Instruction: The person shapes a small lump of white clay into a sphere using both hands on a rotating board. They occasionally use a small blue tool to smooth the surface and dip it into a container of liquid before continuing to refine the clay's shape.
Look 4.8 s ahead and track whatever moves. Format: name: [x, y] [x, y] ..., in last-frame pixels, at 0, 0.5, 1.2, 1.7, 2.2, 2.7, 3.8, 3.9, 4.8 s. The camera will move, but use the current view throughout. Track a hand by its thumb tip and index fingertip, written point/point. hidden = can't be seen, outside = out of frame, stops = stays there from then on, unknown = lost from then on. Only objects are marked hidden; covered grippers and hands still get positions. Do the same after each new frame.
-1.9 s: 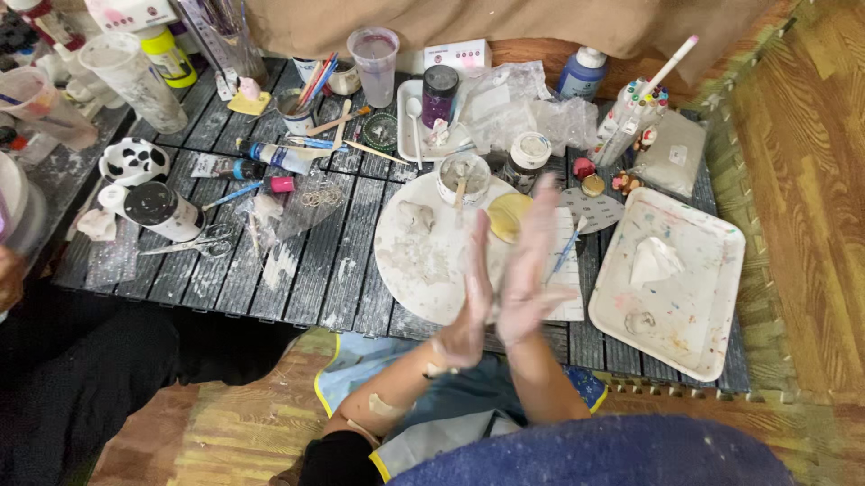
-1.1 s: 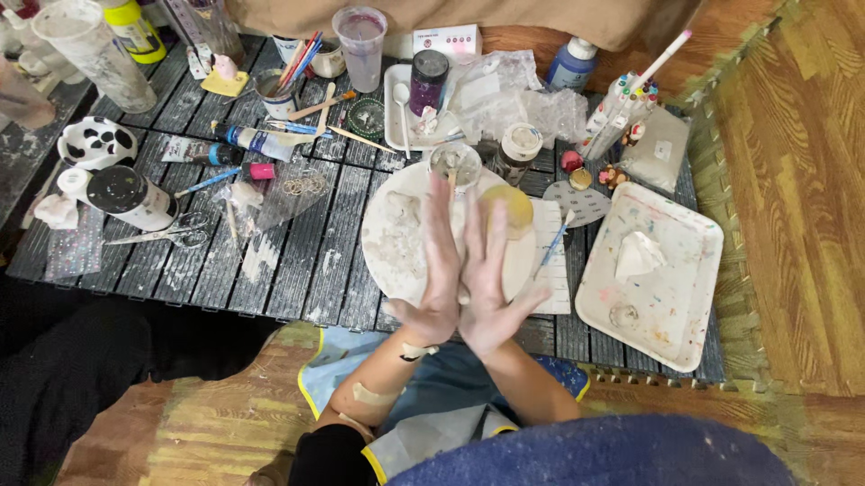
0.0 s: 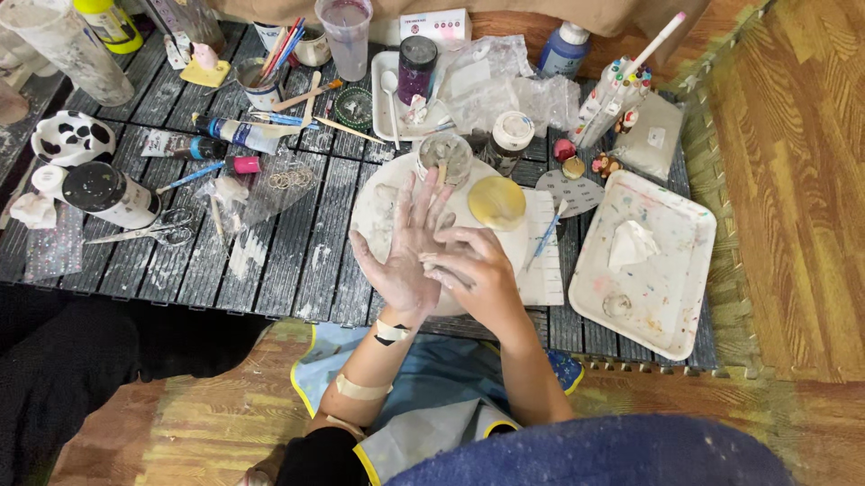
smooth grey-white clay ball: hidden [458, 243] [431, 228] [428, 234] [429, 237] [426, 233] [426, 236] stops
small rolled piece of clay: [431, 265] hidden hidden [456, 236] [452, 239] hidden [447, 240] [446, 239] hidden
left hand: [353, 232]/[415, 176] [472, 276]/[462, 243] [438, 249]/[430, 211] [433, 257]/[425, 217] [432, 261]/[429, 217] [431, 257]/[424, 214] [432, 257]/[424, 217] stops
right hand: [435, 276]/[433, 258] [503, 255]/[508, 246] [489, 243]/[490, 226] [458, 244]/[451, 223] [453, 245]/[445, 225] [452, 250]/[446, 216] [441, 258]/[445, 229] stops

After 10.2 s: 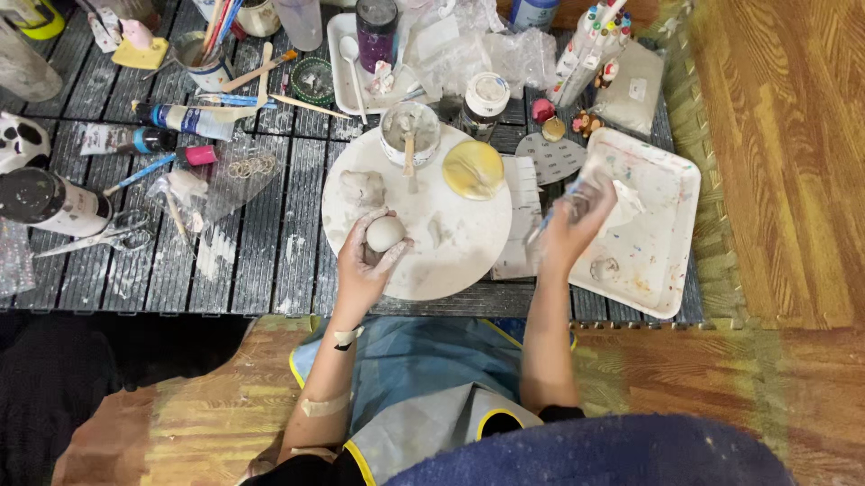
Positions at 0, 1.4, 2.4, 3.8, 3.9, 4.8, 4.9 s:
light blue sculpting tool with white tips: [557, 216] [453, 235] [452, 228] [456, 237] [453, 240] [457, 236] [458, 233]
right hand: [561, 202]/[596, 174] [426, 237]/[427, 237] [426, 228]/[426, 225] [432, 235]/[433, 233] [427, 237]/[427, 235] [431, 233]/[430, 227] [437, 229]/[436, 223]

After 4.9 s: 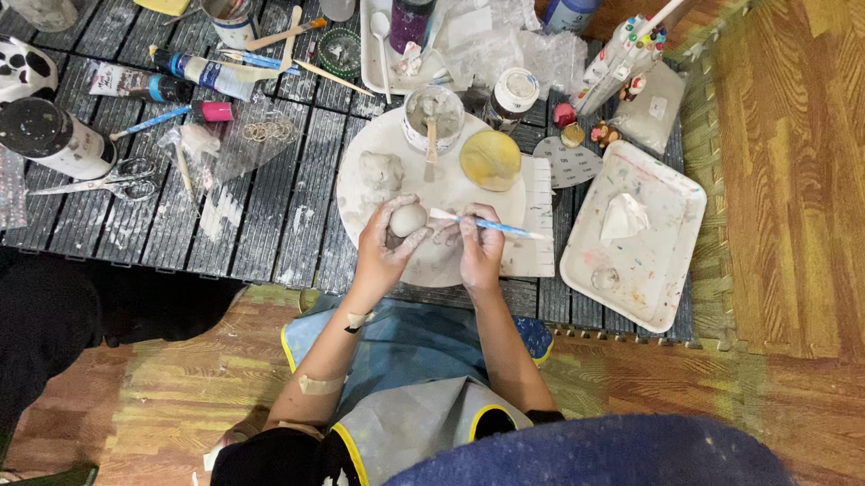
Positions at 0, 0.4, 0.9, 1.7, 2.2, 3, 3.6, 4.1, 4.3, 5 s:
light blue sculpting tool with white tips: [488, 224] [495, 226] [495, 229] [499, 232] [499, 232] [501, 233] [499, 229] [501, 225] [500, 228] [477, 242]
right hand: [465, 217]/[463, 211] [469, 221]/[467, 220] [465, 223]/[464, 219] [472, 223]/[473, 217] [472, 225]/[471, 219] [474, 226]/[472, 222] [470, 222]/[469, 217] [474, 215]/[472, 212] [477, 222]/[473, 218] [445, 235]/[446, 231]

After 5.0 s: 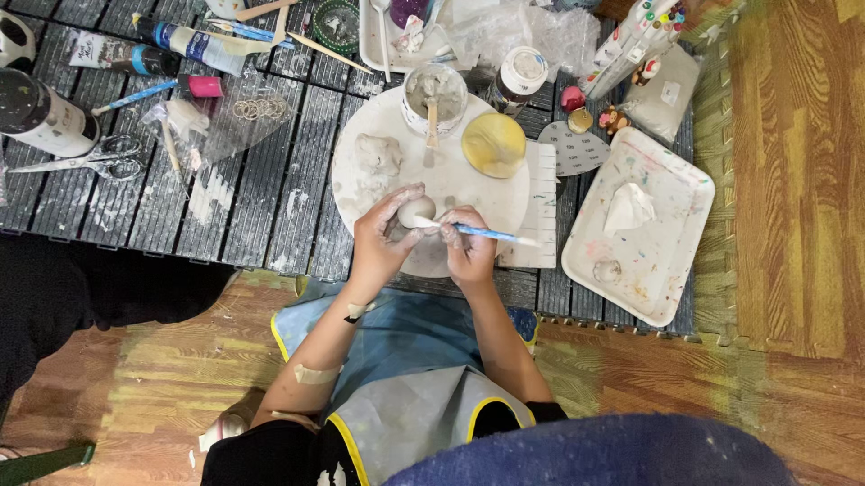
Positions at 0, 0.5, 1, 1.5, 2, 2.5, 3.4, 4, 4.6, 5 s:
smooth grey-white clay ball: [416, 212] [416, 213] [416, 216] [419, 215] [382, 181] [340, 142] outside outside outside outside
light blue sculpting tool with white tips: [477, 231] [492, 223] [498, 228] [516, 221] [503, 232] stops
left hand: [423, 231]/[420, 191] [430, 228]/[420, 193] [432, 231]/[420, 197] [418, 236]/[425, 200] [432, 254]/[435, 206] [363, 149]/[340, 111] outside outside outside [404, 10]/outside
right hand: [445, 225]/[447, 221] [462, 215]/[461, 212] [470, 217]/[471, 211] [498, 204]/[501, 191] [499, 162]/[493, 148] outside outside outside outside outside

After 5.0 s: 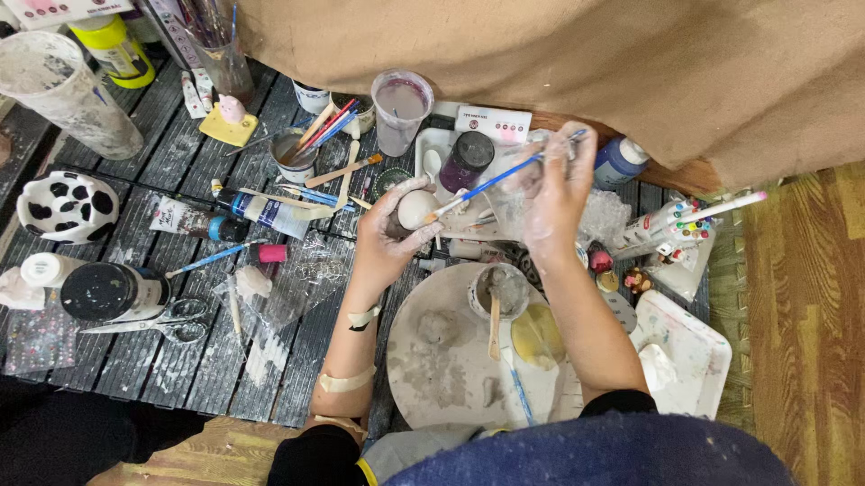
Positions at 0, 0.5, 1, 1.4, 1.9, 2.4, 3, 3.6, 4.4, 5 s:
smooth grey-white clay ball: [418, 209] [408, 210] [370, 196] [369, 187] [379, 192] [372, 192] [364, 193] [367, 201] [413, 230] [481, 399]
long blue paintbrush: [500, 177] [502, 159] [424, 108] [448, 131] [462, 138] [484, 110] hidden hidden hidden hidden
left hand: [441, 227]/[426, 180] [433, 224]/[417, 187] [397, 205]/[371, 171] [393, 191]/[369, 161] [406, 203]/[384, 169] [398, 202]/[377, 167] [389, 199]/[365, 169] [392, 205]/[369, 175] [432, 241]/[418, 202] [491, 419]/[493, 381]
right hand: [561, 139]/[560, 136] [553, 122]/[555, 123] [425, 94]/[433, 87] [491, 105]/[500, 104] [504, 104]/[512, 102] [523, 74]/[531, 74] [433, 124]/[440, 91] [417, 210]/[417, 182] [592, 298]/[598, 269] [572, 368]/[587, 350]

